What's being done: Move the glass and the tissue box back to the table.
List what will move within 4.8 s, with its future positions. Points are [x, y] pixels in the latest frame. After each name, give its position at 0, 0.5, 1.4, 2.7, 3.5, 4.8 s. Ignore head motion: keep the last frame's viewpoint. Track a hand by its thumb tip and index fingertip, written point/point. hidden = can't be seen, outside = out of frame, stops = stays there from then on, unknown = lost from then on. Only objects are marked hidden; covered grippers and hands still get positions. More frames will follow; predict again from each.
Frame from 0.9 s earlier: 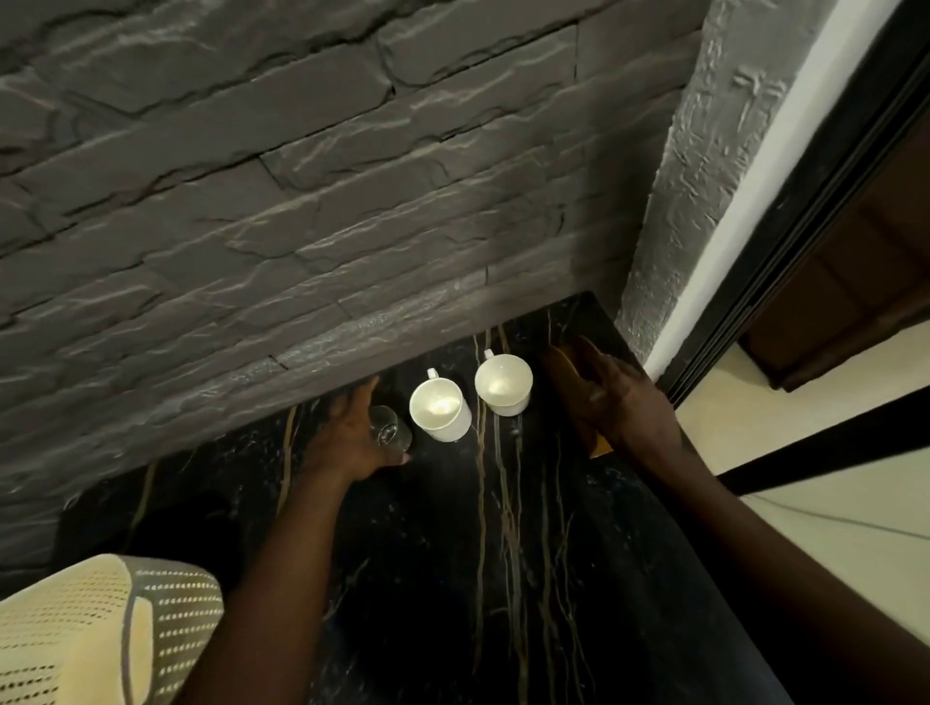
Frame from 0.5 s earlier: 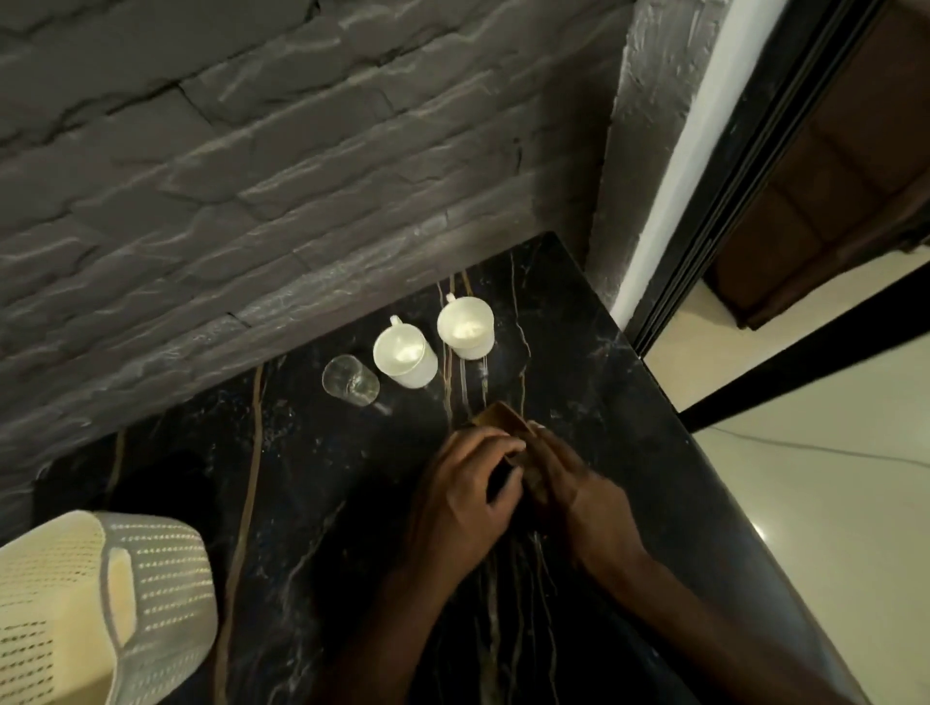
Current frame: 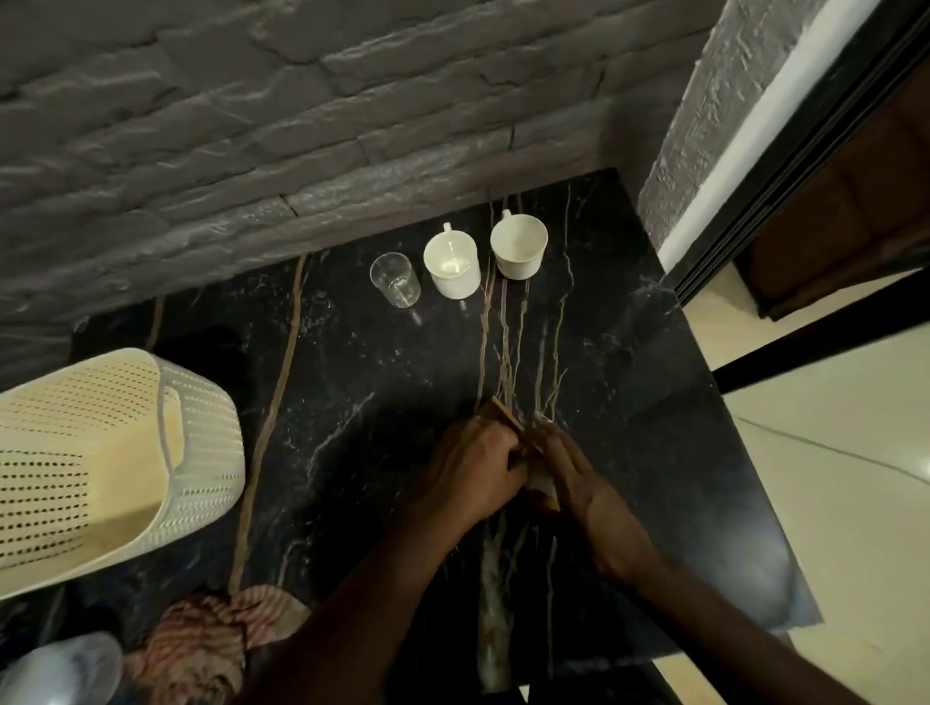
brown wooden tissue holder: [523, 451] [526, 467] [531, 508] [524, 475] [532, 452] [611, 194]
white tissue paper: [539, 474] [539, 496] [524, 475] [505, 498] [527, 465] [612, 185]
left hand: [531, 461]/[523, 461] [539, 469]/[533, 465] [499, 437]/[506, 389] [467, 457]/[495, 439] [500, 444]/[536, 397] [592, 215]/[578, 209]
right hand: [524, 489]/[526, 414] [526, 504]/[534, 443] [559, 474]/[561, 434] [552, 543]/[545, 483] [530, 489]/[549, 434] [593, 233]/[629, 213]

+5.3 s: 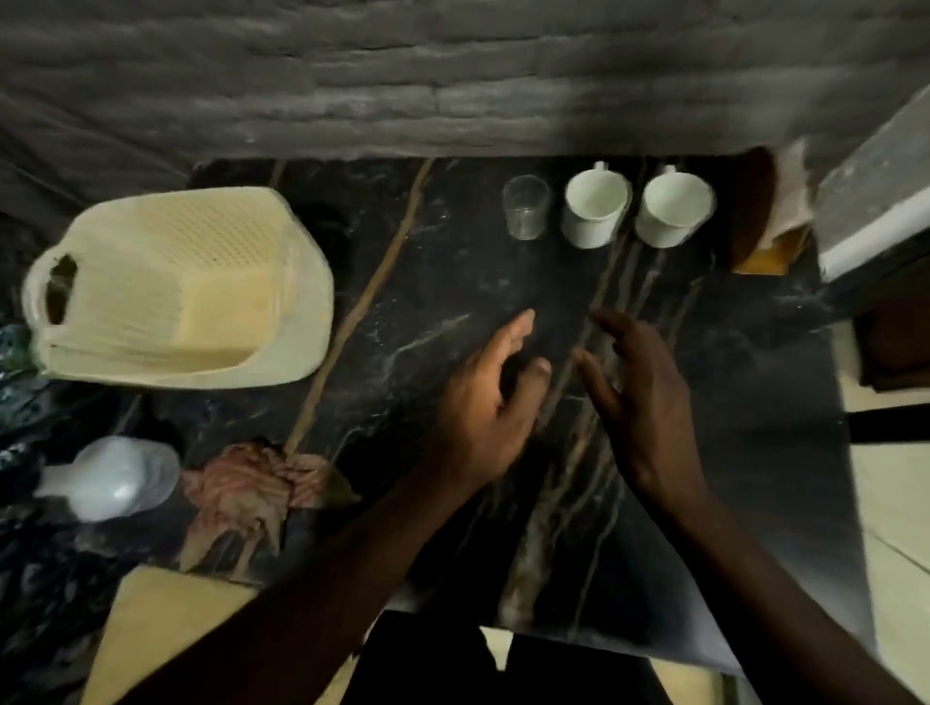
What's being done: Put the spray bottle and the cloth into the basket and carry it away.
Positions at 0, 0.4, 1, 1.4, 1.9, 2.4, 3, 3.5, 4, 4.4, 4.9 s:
white spray bottle with black trigger: [113, 478] [113, 478] [77, 491] [133, 466] [49, 456] outside [165, 282] [179, 304] [144, 319] stops
red checked cloth: [254, 497] [254, 497] [196, 526] [182, 538] [29, 559] outside [215, 325] [241, 333] [217, 321] stops
cream perforated plastic basket: [189, 288] [189, 288] [189, 288] [189, 288] [189, 288] [189, 288] [189, 288] [189, 288] [121, 310] [164, 312] outside
left hand: [546, 361]/[535, 309] [123, 556]/[103, 484] [33, 552]/[11, 537] [115, 504]/[66, 468] [29, 493]/outside outside [196, 295]/[138, 273] [206, 297]/[146, 285] [45, 303]/outside [26, 264]/[63, 290] outside

